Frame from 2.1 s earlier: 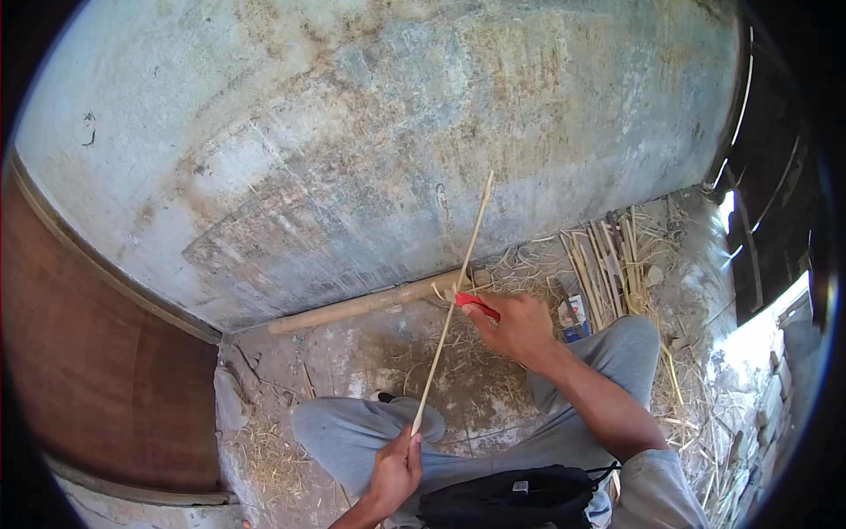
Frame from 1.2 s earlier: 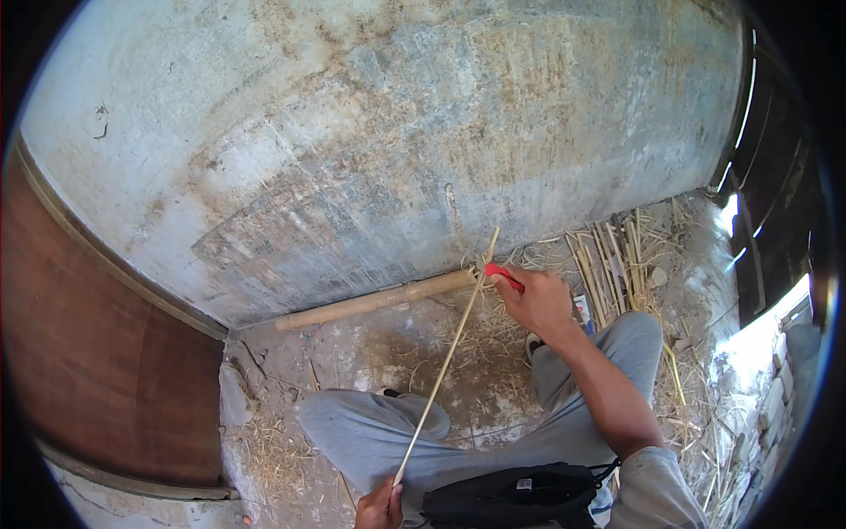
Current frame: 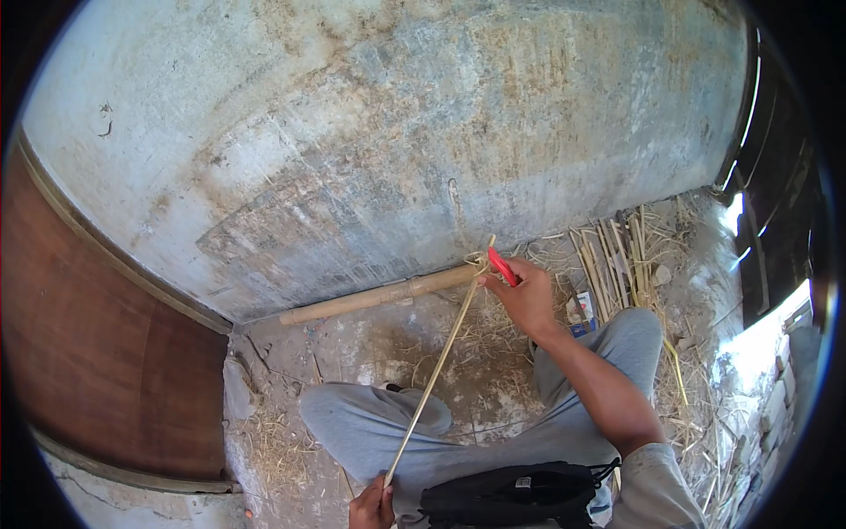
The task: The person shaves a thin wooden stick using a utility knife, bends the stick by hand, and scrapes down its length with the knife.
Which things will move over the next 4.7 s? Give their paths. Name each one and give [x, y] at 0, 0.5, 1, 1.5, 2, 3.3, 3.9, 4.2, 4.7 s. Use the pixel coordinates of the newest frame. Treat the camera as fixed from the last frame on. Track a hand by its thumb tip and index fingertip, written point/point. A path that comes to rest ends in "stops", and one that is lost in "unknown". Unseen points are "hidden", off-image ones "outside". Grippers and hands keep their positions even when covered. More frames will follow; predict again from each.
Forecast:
long thin bamboo strip: [440, 364] [443, 365] [450, 358] [421, 351] [408, 336] [433, 326] [434, 323] [454, 334] [436, 321]
red utility knife: [502, 267] [500, 268] [515, 253] [591, 245] [491, 277] [446, 344] [447, 341] [489, 280] [452, 346]
left hand: [388, 489]/[385, 475] [388, 489]/[383, 474] [394, 485]/[403, 482] [377, 473]/[392, 485] [387, 416]/[410, 427] [416, 371]/[436, 389] [415, 374]/[433, 393] [424, 387]/[442, 409] [415, 374]/[436, 393]
right hand: [485, 281]/[495, 269] [495, 277]/[498, 270] [500, 268]/[496, 271] [580, 227]/[578, 231] [485, 283]/[489, 270] [447, 355]/[458, 340] [449, 351]/[460, 337] [484, 285]/[496, 282] [450, 355]/[460, 345]

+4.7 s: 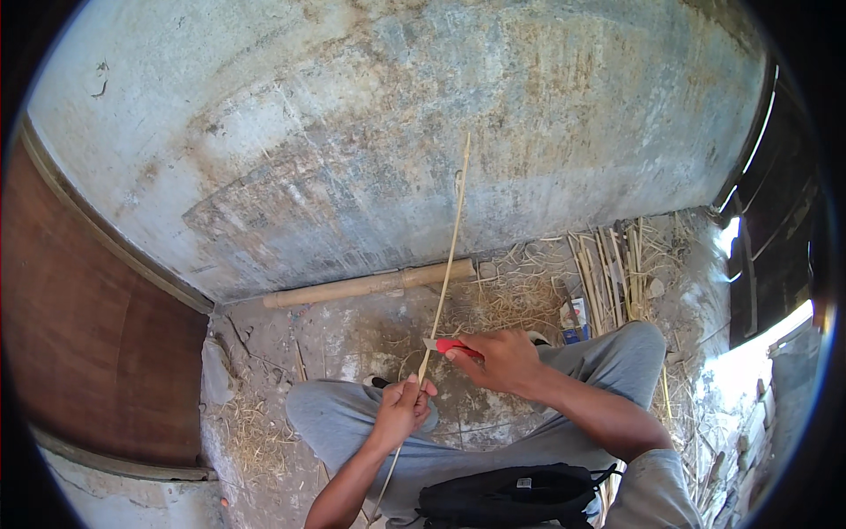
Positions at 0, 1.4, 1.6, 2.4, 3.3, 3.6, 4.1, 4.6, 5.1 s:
long thin bamboo strip: [438, 319] [438, 319] [442, 324] [451, 334] [448, 356] [442, 365] [450, 380] [453, 370] [440, 349]
red utility knife: [455, 348] [453, 341] [463, 323] [492, 290] [503, 275] [496, 280] [535, 248] [528, 261] [501, 298]
left hand: [412, 374]/[432, 394] [414, 377]/[434, 396] [415, 380]/[435, 402] [405, 425]/[421, 443] [376, 479]/[390, 493] [369, 487]/[385, 504] [374, 501]/[384, 511] [386, 496]/[390, 494] [383, 482]/[389, 481]
right hand: [453, 357]/[463, 346] [455, 351]/[467, 337] [464, 334]/[477, 323] [489, 296]/[499, 288] [495, 287]/[504, 281] [493, 288]/[505, 281] [525, 255]/[532, 259] [510, 266]/[503, 276] [513, 308]/[520, 298]

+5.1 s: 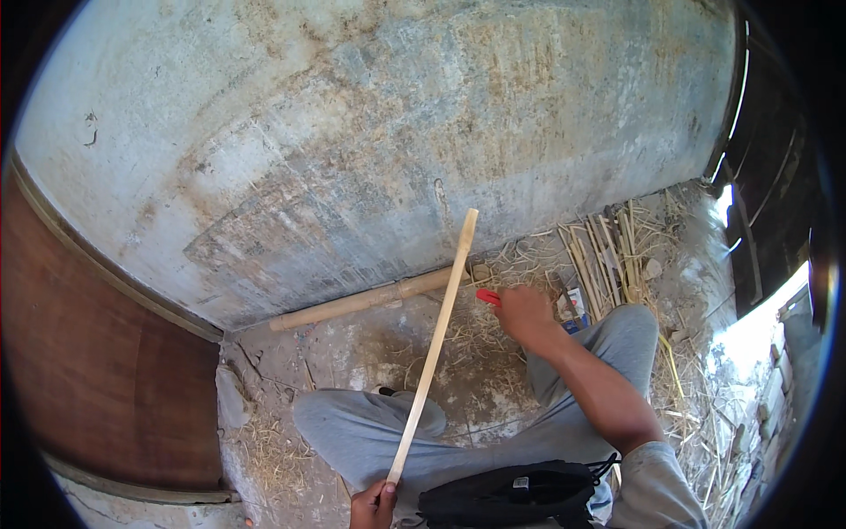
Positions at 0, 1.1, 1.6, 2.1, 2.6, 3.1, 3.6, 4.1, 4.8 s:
long thin bamboo strip: [434, 352] [446, 306] [441, 320] [433, 321] [448, 330] [438, 318] [433, 321] [434, 321] [453, 320]
red utility knife: [489, 298] [463, 328] [456, 342] [447, 341] [476, 293] [449, 341] [445, 341] [447, 338] [482, 289]
left hand: [388, 483]/[396, 482] [430, 364]/[443, 363] [430, 366]/[439, 360] [426, 371]/[428, 359] [435, 382]/[437, 374] [428, 373]/[434, 366] [423, 375]/[434, 373] [423, 375]/[430, 371] [431, 386]/[436, 381]
right hand: [502, 306]/[508, 296] [462, 336]/[472, 330] [453, 349]/[467, 345] [444, 351]/[460, 344] [469, 302]/[480, 301] [448, 350]/[464, 345] [444, 351]/[460, 344] [445, 349]/[462, 341] [476, 296]/[487, 292]

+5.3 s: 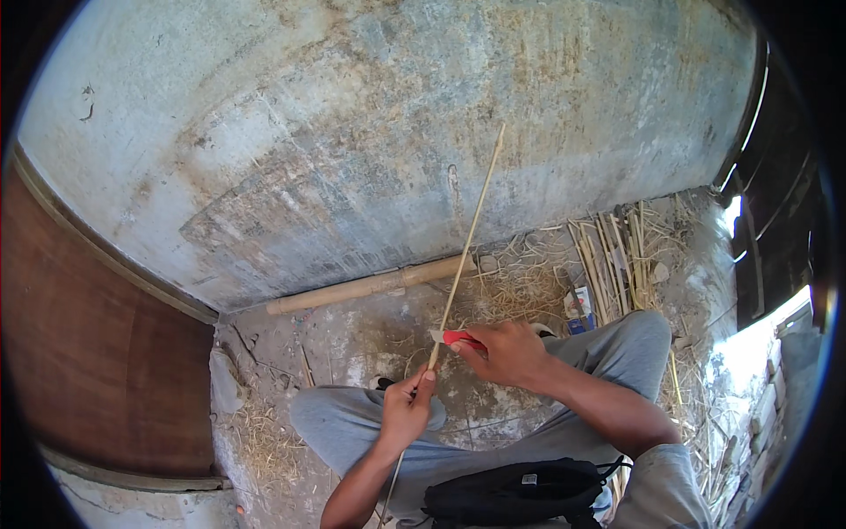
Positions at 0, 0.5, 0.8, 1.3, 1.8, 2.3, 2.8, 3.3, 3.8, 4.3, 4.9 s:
long thin bamboo strip: [448, 315] [458, 318] [454, 322] [464, 340] [409, 362] [419, 330] [425, 325] [391, 324] [318, 321] [384, 253] [569, 203]
red utility knife: [460, 339] [491, 286] [484, 292] [535, 248] [535, 261] [575, 240] [565, 240] [522, 280] [467, 322] [470, 308] [537, 272]
left hand: [432, 374]/[439, 368] [435, 389]/[441, 384] [427, 408]/[433, 401] [395, 473]/[398, 460] [346, 460]/[342, 444] [361, 396]/[353, 376] [373, 373]/[363, 353] [352, 355]/[340, 343] [335, 325]/[343, 327] [382, 307]/[330, 267] [463, 317]/[455, 300]
right hand: [460, 348]/[477, 343] [486, 298]/[498, 297] [482, 298]/[494, 294] [530, 250]/[540, 262] [513, 267]/[524, 264] [542, 237]/[558, 222] [540, 239]/[546, 242] [503, 287]/[517, 285] [466, 332]/[460, 313] [450, 324]/[460, 315] [500, 273]/[505, 247]

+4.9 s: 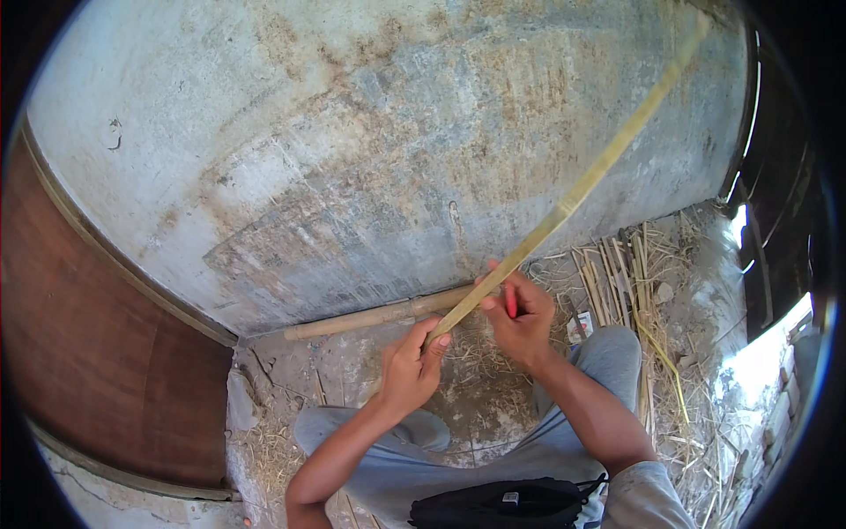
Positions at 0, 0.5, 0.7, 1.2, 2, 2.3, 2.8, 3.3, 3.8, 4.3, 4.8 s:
long thin bamboo strip: [539, 234] [486, 315] [457, 336] [441, 357] [432, 363] stops
red utility knife: [510, 299] [478, 347] [455, 359] [448, 384] [442, 376] [442, 368] [443, 363] [448, 359] [450, 358] stops
left hand: [445, 340]/[439, 326] [430, 400]/[449, 410] [438, 397]/[453, 406] [425, 413]/[427, 417] [420, 419]/[424, 432] stops
right hand: [476, 301]/[480, 278] [455, 346]/[465, 362] [446, 359]/[457, 370] [446, 393]/[458, 387] [440, 386]/[456, 378] [440, 378]/[460, 371] [441, 374]/[461, 364] [446, 370]/[463, 362] [449, 369]/[465, 360] stops

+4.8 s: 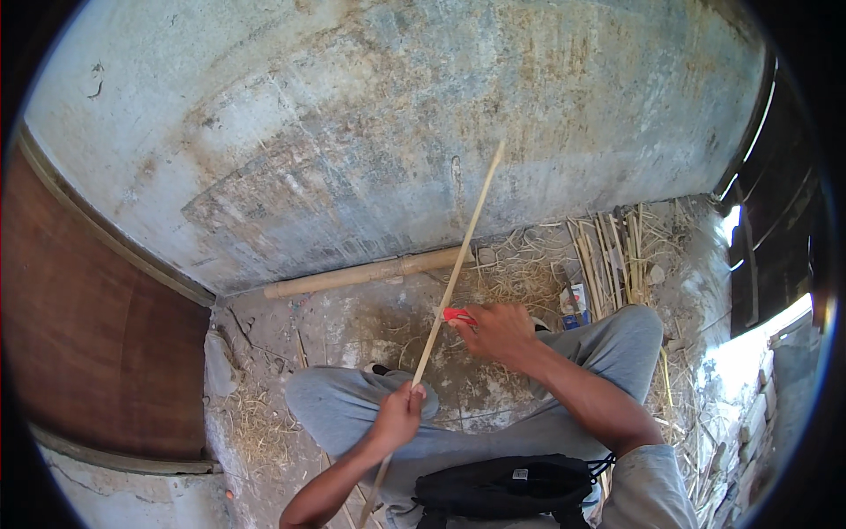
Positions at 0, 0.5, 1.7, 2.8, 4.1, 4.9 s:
long thin bamboo strip: [436, 325] [439, 326] [446, 314] [445, 304] [461, 301] [433, 301]
red utility knife: [457, 315] [460, 313] [459, 303] [512, 258] [489, 275] [448, 351]
left hand: [421, 387]/[422, 399] [418, 386]/[420, 398] [420, 395]/[426, 404] [399, 389]/[418, 416] [421, 392]/[436, 404] [400, 394]/[416, 402]
right hand: [457, 327]/[473, 319] [459, 323]/[473, 315] [456, 308]/[461, 299] [489, 266]/[498, 260] [466, 289]/[467, 291] [447, 365]/[454, 348]

